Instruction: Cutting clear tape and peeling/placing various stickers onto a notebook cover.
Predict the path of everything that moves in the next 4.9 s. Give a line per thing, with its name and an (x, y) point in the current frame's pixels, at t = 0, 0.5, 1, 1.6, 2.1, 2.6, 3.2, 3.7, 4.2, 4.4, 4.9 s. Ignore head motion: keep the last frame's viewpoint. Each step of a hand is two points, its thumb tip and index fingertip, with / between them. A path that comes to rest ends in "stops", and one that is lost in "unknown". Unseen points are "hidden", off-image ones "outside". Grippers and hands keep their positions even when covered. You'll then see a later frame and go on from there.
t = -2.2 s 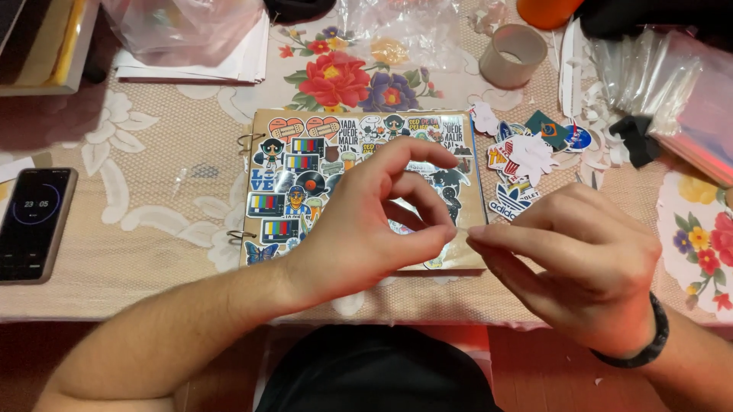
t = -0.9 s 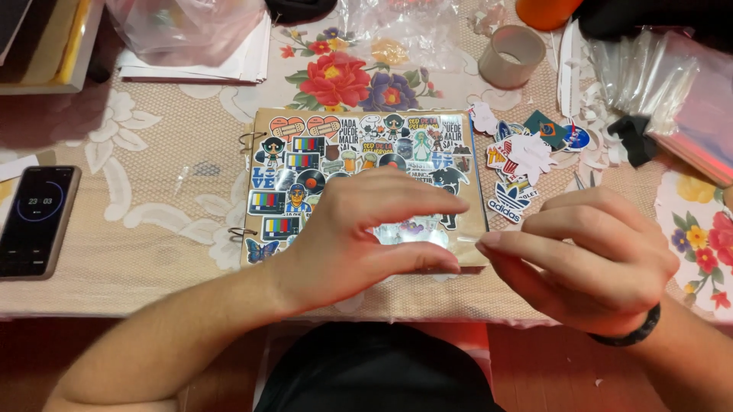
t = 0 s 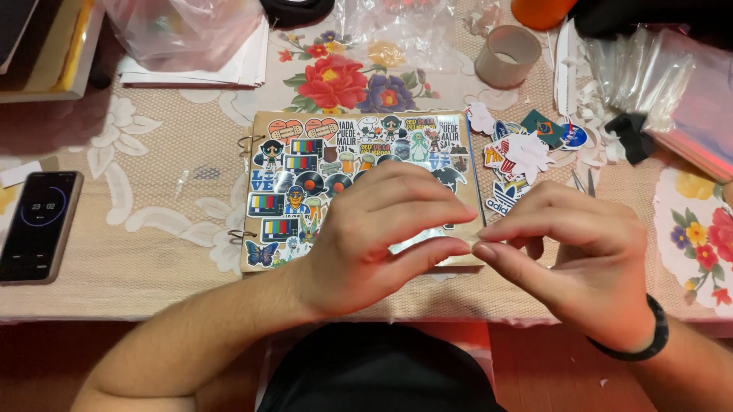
black-handled scissors: (586, 190) (586, 190) (586, 190) (586, 190) (586, 190) (590, 215) (592, 226) (635, 238) (466, 279) (465, 275) (466, 272)
strip of clear tape: (473, 240) (472, 229) (472, 223) (467, 217) (465, 226) (475, 229) (468, 229) (459, 219) (461, 226) stops
left hand: (470, 247)/(469, 216) (463, 228)/(458, 228) (468, 228)/(462, 228) (459, 220)/(458, 221) (453, 236)/(452, 215) (467, 236)/(462, 232) (460, 227)/(460, 227) (451, 217)/(452, 217) (457, 229)/(459, 225) (449, 230)/(453, 227) (446, 227)/(451, 226)
right hand: (477, 246)/(486, 241) (479, 233)/(494, 219) (476, 231)/(477, 216) (489, 218)/(478, 211) (492, 227)/(483, 220) (489, 236)/(491, 218) (591, 247)/(589, 226) (605, 254)/(619, 233) (428, 304)/(454, 292) (425, 300)/(455, 284) (428, 294)/(466, 292)

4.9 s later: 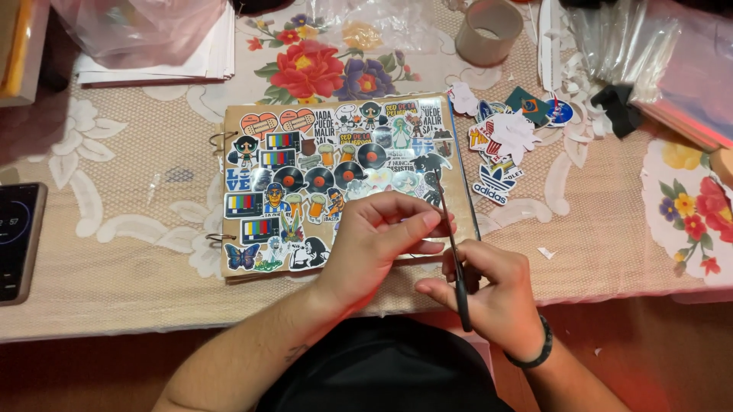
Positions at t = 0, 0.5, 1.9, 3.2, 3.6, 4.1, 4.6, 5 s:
black-handled scissors: (457, 263) (472, 275) (580, 232) (585, 194) stops
strip of clear tape: (446, 220) (442, 224) (460, 247) (446, 257) hidden hidden hidden hidden
black figure sticker with white back: (463, 98) (463, 98) (463, 98) (463, 98) (463, 98) (463, 98) (463, 98) (470, 83)
left hand: (434, 219)/(439, 217) (434, 229)/(449, 193) (446, 250)/(433, 196) (417, 273)/(408, 210) (304, 249)/(289, 221) (304, 247)/(271, 218) stops
right hand: (419, 288)/(458, 283) (515, 307)/(468, 311) (545, 251)/(575, 220) (461, 249)/(462, 244) (440, 231)/(443, 208) (530, 183)/(548, 155) (456, 128)/(474, 74) (492, 87)/(499, 56)

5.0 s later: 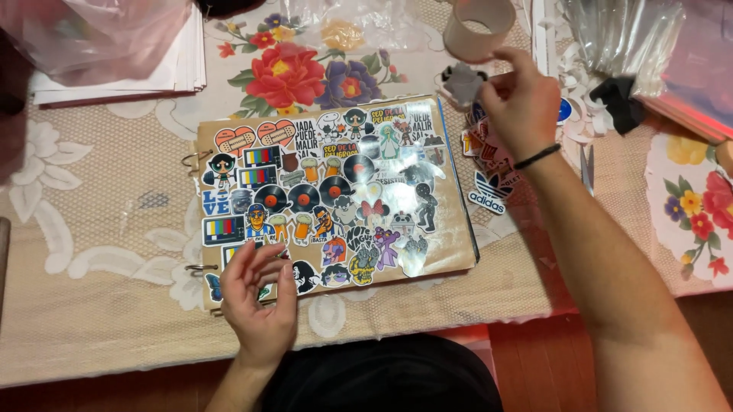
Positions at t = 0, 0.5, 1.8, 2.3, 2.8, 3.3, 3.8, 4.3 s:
black figure sticker with white back: hidden (509, 89) (411, 318) (414, 331) (452, 296) (453, 205) (448, 205) (444, 202)
black figure sticker with white back: (463, 85) (505, 99) (490, 116) stops
left hand: (288, 270)/(251, 244) (288, 269)/(251, 242) outside/(397, 360) outside/(399, 385) (416, 319)/(328, 282) (367, 268)/(299, 219) (367, 268)/(302, 219) (369, 268)/(310, 215)
right hand: (486, 87)/(492, 54) (533, 91)/(552, 74) (421, 334)/(431, 319) (438, 345)/(419, 323) (480, 294)/(470, 291) (459, 192)/(468, 162) (449, 199)/(460, 177) (444, 197)/(453, 200)

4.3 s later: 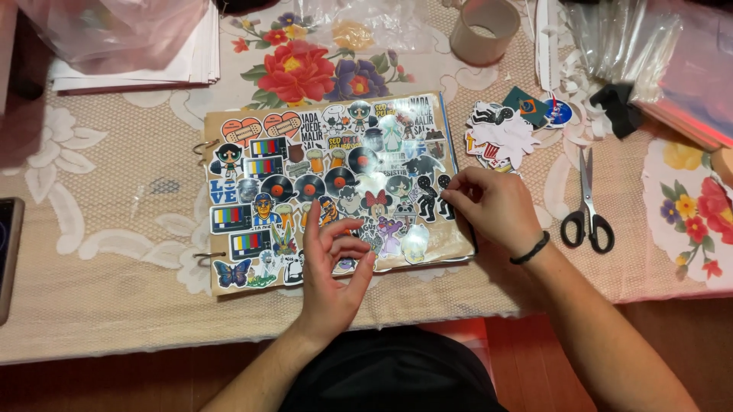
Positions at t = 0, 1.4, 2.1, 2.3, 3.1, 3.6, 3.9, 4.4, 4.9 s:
strip of clear tape: hidden (406, 255) (414, 281) (405, 306) (381, 294) (418, 292) (416, 285) (412, 273) (401, 274)
left hand: (370, 256)/(315, 202) (378, 278)/(379, 267) (399, 319)/(410, 301) (384, 366)/(395, 348) (343, 345)/(365, 316) (375, 314)/(400, 304) (378, 322)/(403, 270) (391, 278)/(377, 236) (389, 287)/(375, 241)
right hand: (445, 193)/(454, 196) (418, 255)/(417, 258) (415, 293)/(419, 259) (413, 321)/(409, 296) (396, 312)/(389, 276) (425, 293)/(412, 252) (449, 283)/(447, 272) (423, 282)/(421, 281) (408, 277)/(401, 265)

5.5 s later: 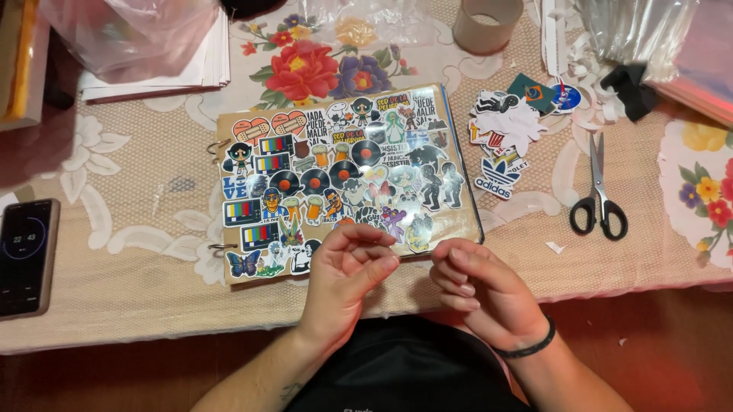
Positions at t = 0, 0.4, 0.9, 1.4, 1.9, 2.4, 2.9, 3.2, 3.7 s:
strip of clear tape: (401, 252) (346, 232) (329, 242) (327, 240) (319, 241) (376, 132) (426, 156) (428, 121) outside
left hand: (395, 262)/(379, 236) (335, 242)/(322, 223) (319, 245)/(305, 230) (316, 241)/(304, 228) (314, 247)/(308, 235) (356, 146)/(362, 147) (420, 164)/(425, 161) (424, 123)/(424, 127) outside/(432, 0)
right hand: (451, 257)/(433, 257) (506, 254)/(512, 274) (412, 268)/(420, 266) (460, 188)/(457, 180) outside (427, 125)/(409, 118) (448, 178)/(434, 145) (478, 149)/(472, 115) (507, 36)/(500, 30)

